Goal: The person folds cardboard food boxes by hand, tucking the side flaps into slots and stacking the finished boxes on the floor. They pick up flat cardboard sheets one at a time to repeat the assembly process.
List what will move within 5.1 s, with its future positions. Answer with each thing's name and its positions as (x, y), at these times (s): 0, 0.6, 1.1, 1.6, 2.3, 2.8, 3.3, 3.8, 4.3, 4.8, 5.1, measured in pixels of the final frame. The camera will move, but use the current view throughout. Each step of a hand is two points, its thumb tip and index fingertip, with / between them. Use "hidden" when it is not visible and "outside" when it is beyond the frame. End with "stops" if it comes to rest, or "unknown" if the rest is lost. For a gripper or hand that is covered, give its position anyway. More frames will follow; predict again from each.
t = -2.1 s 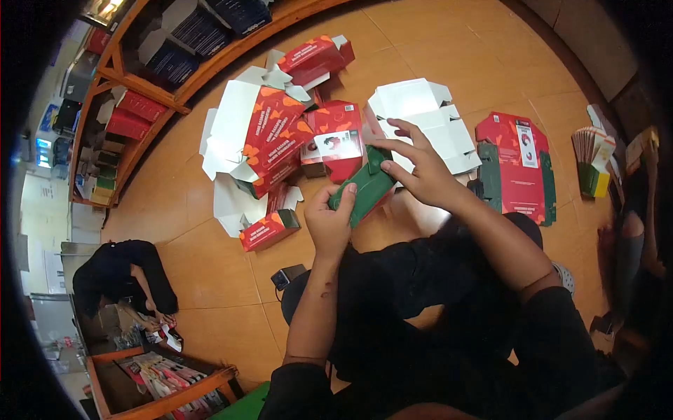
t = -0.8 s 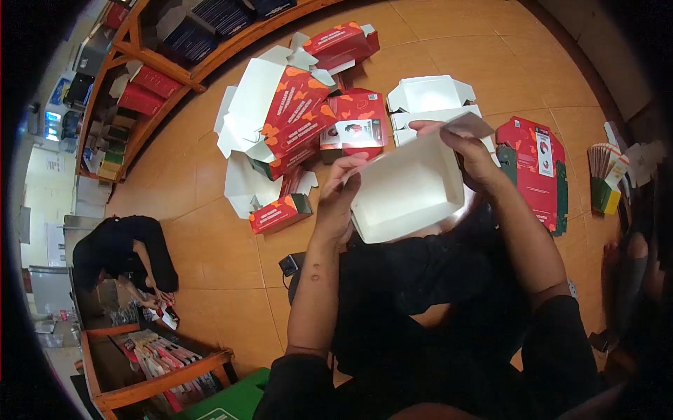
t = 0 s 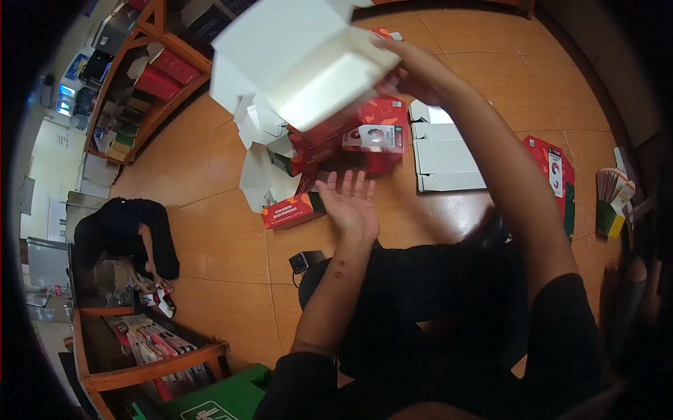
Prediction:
red and green cardboard food box: (310, 68) (312, 103) stops
red and green cardboard food box: (447, 147) (447, 147) (468, 137) (477, 203) (485, 202) (473, 198) (500, 176) (488, 203) (493, 191) (505, 186) (494, 186)
left hand: (314, 182)/(334, 170) (326, 173)/(344, 167) (339, 170)/(352, 169) (412, 208)/(408, 205) (411, 195)/(419, 204) (414, 195)/(419, 201) (360, 182)/(361, 165) (416, 188)/(407, 178) (417, 184)/(405, 175) (427, 193)/(423, 189) (423, 191)/(419, 188)
right hand: (375, 43)/(368, 58) (439, 195)/(435, 175) (449, 147)/(451, 151) (459, 170)/(460, 170) (454, 148)/(454, 153) (436, 184)/(435, 176) (468, 149)/(463, 148) (455, 176)/(451, 172) (451, 180)/(448, 179) (446, 186)/(445, 185) (445, 182)/(445, 178)

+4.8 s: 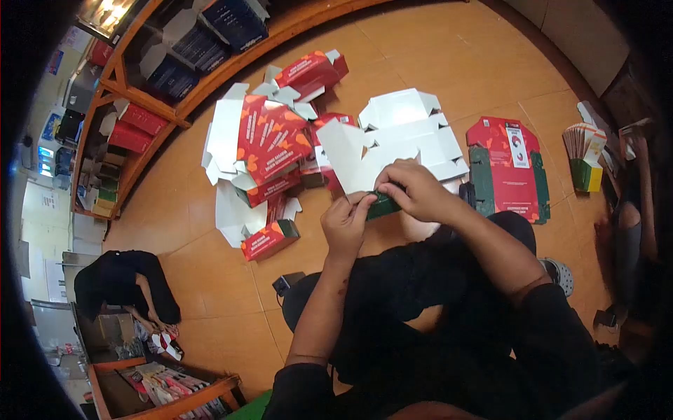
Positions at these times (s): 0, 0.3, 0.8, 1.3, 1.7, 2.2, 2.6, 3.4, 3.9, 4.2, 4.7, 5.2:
red and green cardboard food box: (373, 181) (362, 183) (361, 160) (393, 217) (371, 206) (369, 207) (374, 206) (362, 176) (362, 179) (363, 180) (344, 150) (327, 193)
left hand: (370, 198)/(366, 196) (367, 197)/(363, 195) (332, 191)/(337, 197) (380, 210)/(375, 196) (339, 194)/(340, 199) (370, 206)/(360, 205) (382, 208)/(371, 199) (345, 198)/(330, 189) (362, 205)/(352, 199) (358, 205)/(345, 206) (329, 204)/(311, 193) (331, 188)/(336, 179)
right hand: (384, 188)/(385, 187) (382, 185)/(382, 181) (415, 175)/(413, 160) (386, 221)/(387, 210) (388, 226)/(384, 217) (389, 212)/(400, 217) (395, 214)/(402, 218) (388, 169)/(383, 155) (386, 182)/(388, 174) (378, 202)/(379, 194) (403, 169)/(393, 148) (401, 157)/(395, 158)

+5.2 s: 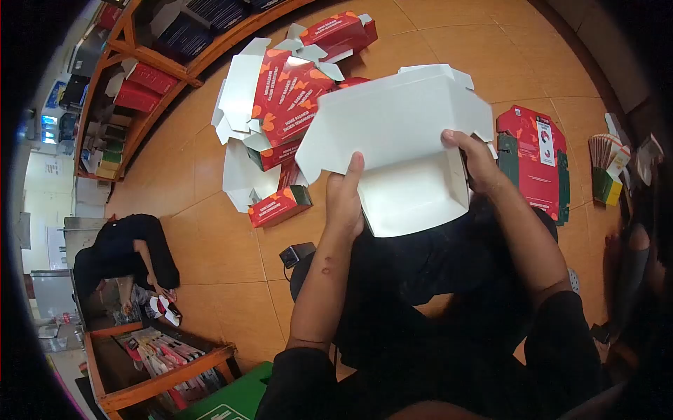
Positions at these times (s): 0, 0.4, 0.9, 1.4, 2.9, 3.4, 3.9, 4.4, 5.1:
red and green cardboard food box: (405, 163) (346, 168) (339, 167) (336, 175) stops
red and green cardboard food box: (466, 115) (466, 115) (466, 115) (466, 115) (436, 118) (422, 105) (427, 181) (450, 169) (439, 174)
left hand: (362, 156)/(365, 147) (295, 157)/(270, 169) (313, 160)/(285, 147) (317, 159)/(299, 145) (321, 153)/(318, 144) (361, 162)/(335, 146) (419, 188)/(422, 183) (408, 174)/(420, 177) (417, 177)/(423, 185)
right hand: (444, 132)/(433, 132) (409, 170)/(403, 153) (361, 160)/(375, 158) (422, 168)/(416, 153) (434, 163)/(431, 154) (484, 74)/(478, 68) (437, 98)/(433, 104) (455, 110)/(454, 119) (437, 139)/(445, 127)

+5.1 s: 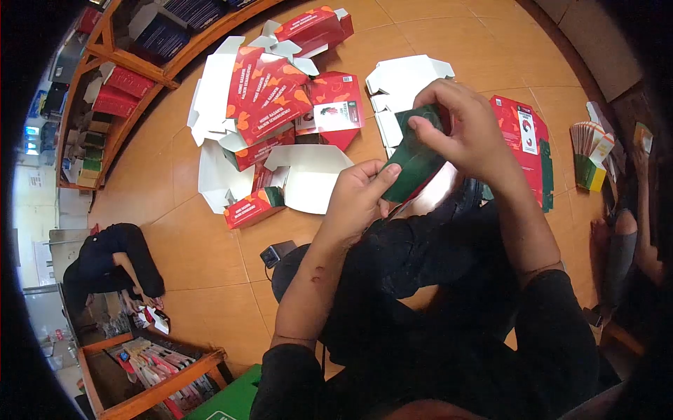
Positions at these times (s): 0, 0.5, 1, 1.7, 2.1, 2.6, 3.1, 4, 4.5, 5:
red and green cardboard food box: (417, 163) (405, 188) (393, 151) (383, 160) (381, 155) (381, 161) (379, 150) (342, 129) (399, 117) (412, 188)
left hand: (395, 169)/(402, 177) (387, 164)/(388, 168) (346, 153)/(318, 120) (368, 165)/(355, 166) (382, 175)/(375, 170) (388, 179)/(385, 170) (354, 171)/(317, 149) (281, 157)/(298, 145) (319, 147)/(347, 165) (368, 158)/(378, 170)
right hand: (415, 129)/(423, 116) (419, 165)/(427, 159) (428, 129)/(429, 137) (404, 156)/(416, 160) (403, 169)/(410, 166) (403, 174)/(410, 170) (399, 153)/(405, 151) (451, 83)/(412, 87) (474, 110)/(475, 101) (419, 178)/(425, 174)

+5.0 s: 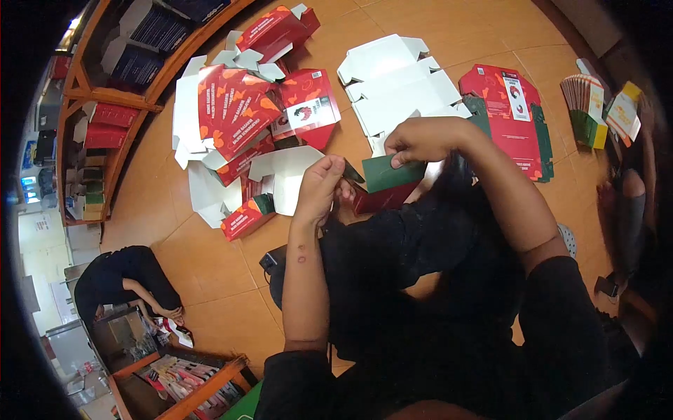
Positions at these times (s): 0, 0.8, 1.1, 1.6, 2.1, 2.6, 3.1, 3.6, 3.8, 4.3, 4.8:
red and green cardboard food box: (387, 181) (373, 189) (376, 194) (380, 188) (347, 146) (329, 141) (304, 126) (332, 167) (329, 160) (315, 138) (263, 184)
left hand: (336, 157)/(351, 167) (359, 178)/(347, 173) (366, 187)/(359, 179) (374, 185)/(369, 190) (327, 158)/(329, 176) (319, 161)/(321, 175) (338, 165)/(332, 165) (281, 156)/(291, 140) (298, 160)/(300, 152) (234, 183)/(231, 184) (206, 206)/(198, 201)
right hand: (393, 169)/(401, 163) (378, 185)/(386, 179) (377, 192)/(381, 186) (388, 176)/(374, 165) (389, 75)/(395, 82) (365, 103)/(370, 90) (346, 142)/(337, 124) (380, 101)/(375, 100) (375, 108)/(363, 102) (372, 132)/(373, 117) (360, 167)/(357, 141)

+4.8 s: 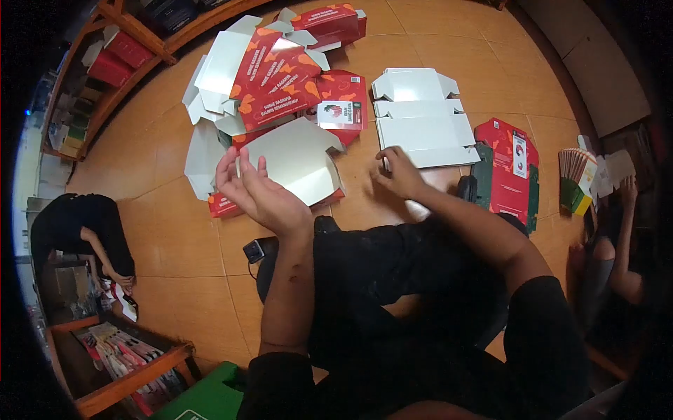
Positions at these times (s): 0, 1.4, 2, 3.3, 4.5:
red and green cardboard food box: (423, 119) (426, 118) (435, 161) (460, 151) (445, 147)
left hand: (239, 163)/(225, 156) (303, 153)/(346, 140) (395, 196)/(385, 174) (427, 137)/(430, 150) (400, 144)/(391, 128)
right hand: (375, 179)/(379, 154) (402, 155)/(403, 153) (462, 123)/(462, 128) (456, 118)/(457, 110) (450, 132)/(447, 134)

